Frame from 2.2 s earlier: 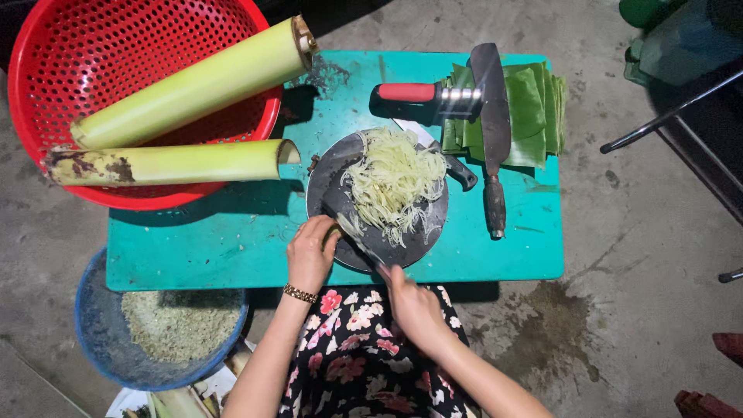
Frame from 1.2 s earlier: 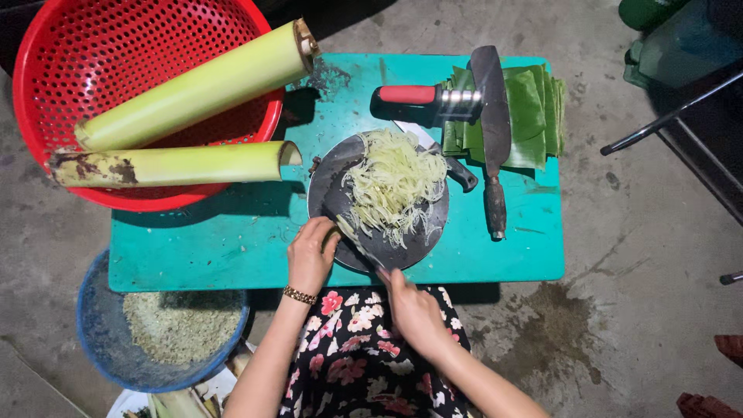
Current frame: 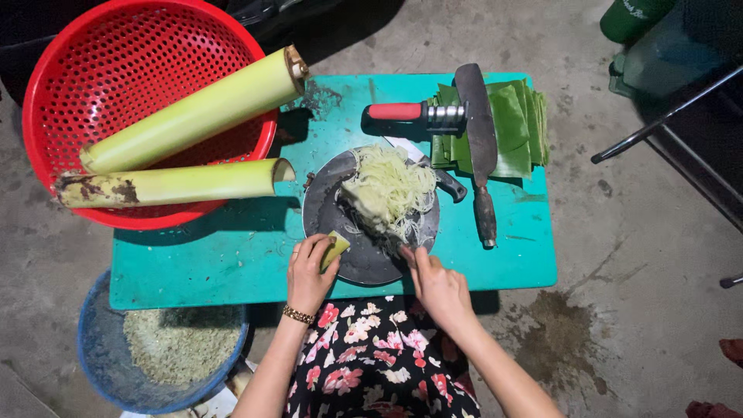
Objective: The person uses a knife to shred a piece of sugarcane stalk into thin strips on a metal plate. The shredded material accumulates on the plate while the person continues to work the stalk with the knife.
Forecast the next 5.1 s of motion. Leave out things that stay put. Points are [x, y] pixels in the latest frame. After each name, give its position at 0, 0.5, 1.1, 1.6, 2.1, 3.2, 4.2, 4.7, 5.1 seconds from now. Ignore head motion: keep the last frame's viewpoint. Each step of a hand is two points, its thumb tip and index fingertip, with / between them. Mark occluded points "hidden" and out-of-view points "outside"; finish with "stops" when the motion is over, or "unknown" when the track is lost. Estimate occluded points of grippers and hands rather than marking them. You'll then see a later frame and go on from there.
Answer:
slim kitchen knife: [383, 230] [374, 252] [379, 273] [375, 272] [375, 272] [377, 274] [369, 269] [366, 264] [360, 249]
right hand: [413, 267]/[423, 258] [400, 295]/[414, 288] [408, 312]/[418, 299] [415, 314]/[416, 302] [412, 315]/[417, 302] [408, 313]/[416, 301] [401, 308]/[409, 296] [397, 300]/[406, 290] [385, 287]/[395, 279]

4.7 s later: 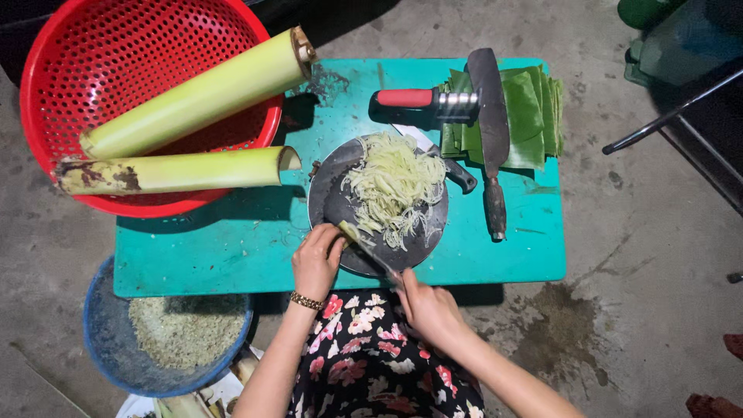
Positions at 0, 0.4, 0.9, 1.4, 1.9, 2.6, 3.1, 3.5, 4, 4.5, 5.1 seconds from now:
slim kitchen knife: [370, 254] [364, 239] [378, 262] [369, 250] [370, 250] [378, 264] [377, 261] [370, 239] [388, 255] [376, 249] [374, 239]
short yellow-green stalk piece: [345, 233] [343, 236] [344, 232] [344, 231] [345, 233] [344, 234] [345, 233] [340, 233] [324, 222] [346, 227] [349, 228]
left hand: [341, 238]/[338, 232] [340, 241]/[339, 233] [342, 239]/[338, 230] [342, 238]/[338, 229] [342, 240]/[338, 230] [343, 242]/[338, 231] [342, 240]/[338, 230] [337, 243]/[335, 231] [326, 233]/[320, 217] [344, 236]/[343, 226] [347, 235]/[348, 224]
right hand: [402, 291]/[411, 280] [390, 278]/[399, 269] [411, 306]/[418, 296] [396, 287]/[404, 277] [395, 289]/[404, 278] [415, 311]/[417, 298] [407, 304]/[416, 295] [392, 278]/[404, 270] [416, 300]/[425, 288] [400, 290]/[409, 277] [408, 280]/[412, 270]

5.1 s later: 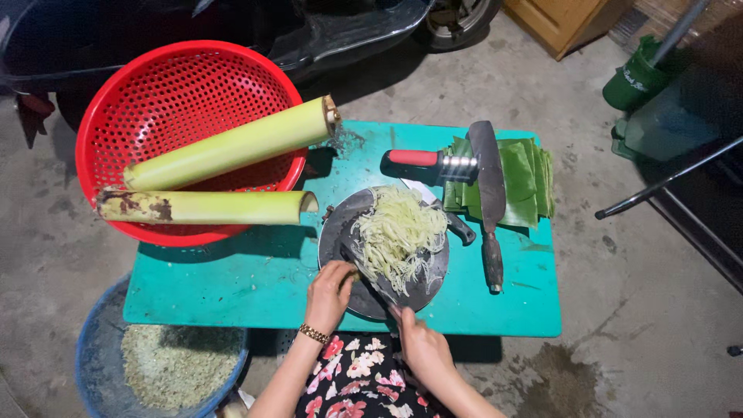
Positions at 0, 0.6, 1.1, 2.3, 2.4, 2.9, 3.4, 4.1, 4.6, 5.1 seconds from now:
slim kitchen knife: [375, 284] [368, 279] [367, 278] [376, 292] [379, 302] [376, 294] [371, 291] [378, 307] stops
right hand: [407, 328]/[411, 319] [397, 314]/[403, 305] [400, 317]/[405, 308] [404, 332]/[414, 325] [413, 348]/[422, 338] [402, 335]/[412, 324] [399, 331]/[408, 321] [413, 353]/[418, 342] [410, 351]/[417, 338] [403, 345]/[413, 334]

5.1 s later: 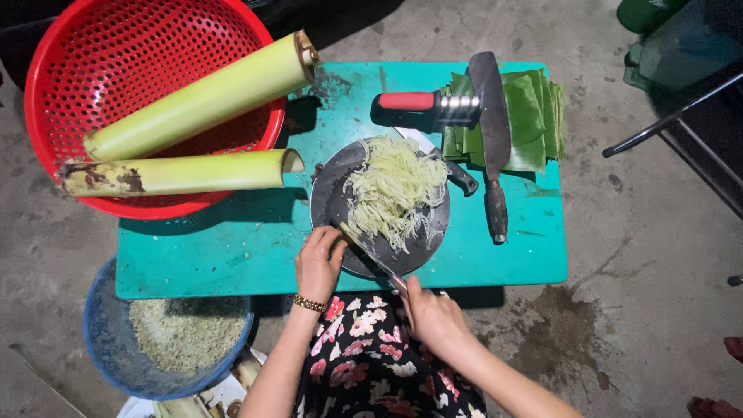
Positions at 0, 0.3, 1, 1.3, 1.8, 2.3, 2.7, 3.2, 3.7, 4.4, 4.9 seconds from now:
slim kitchen knife: [375, 260] [365, 247] [368, 254] [362, 247] [364, 252] [374, 264] [374, 265] [368, 261] [362, 252] [403, 208] [379, 253]
right hand: [407, 298]/[416, 287] [396, 280]/[404, 269] [398, 291]/[408, 280] [400, 285]/[402, 273] [401, 289]/[403, 282] [411, 302]/[412, 288] [408, 304]/[414, 291] [400, 297]/[408, 288] [389, 288]/[396, 276] [424, 250]/[439, 243] [406, 298]/[416, 289]

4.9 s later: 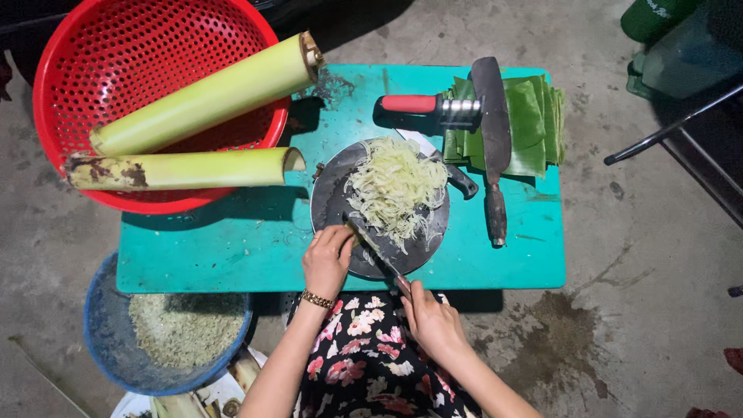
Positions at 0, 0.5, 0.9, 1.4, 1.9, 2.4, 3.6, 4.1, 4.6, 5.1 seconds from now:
slim kitchen knife: [378, 254] [367, 245] [383, 268] [385, 259] [385, 266] [362, 238] [380, 260] [379, 256] [375, 248] [368, 241]
right hand: [404, 300]/[414, 291] [396, 284]/[404, 277] [421, 316]/[425, 306] [413, 305]/[424, 293] [416, 308]/[426, 299] [396, 279]/[402, 270] [410, 301]/[418, 289] [408, 294]/[416, 282] [403, 284]/[413, 276] [396, 281]/[405, 271]

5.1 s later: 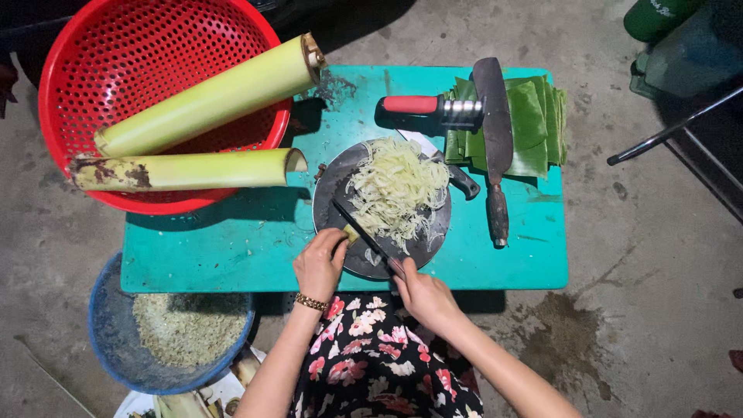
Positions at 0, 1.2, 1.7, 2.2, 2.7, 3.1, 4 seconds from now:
slim kitchen knife: [370, 242] [381, 237] [394, 276] [382, 251] [377, 264] [364, 240] [363, 249]
short yellow-green stalk piece: [349, 233] [348, 237] [334, 223] [345, 231] [345, 231] [346, 233] [344, 237]
left hand: [344, 243]/[343, 237] [350, 248]/[343, 240] [333, 233]/[327, 224] [346, 242]/[341, 233] stops
right hand: [398, 281]/[407, 271] [409, 282]/[420, 270] [431, 307]/[438, 293] [410, 292]/[423, 284] [405, 315]/[414, 304] [389, 282]/[397, 272] [400, 292]/[402, 278]

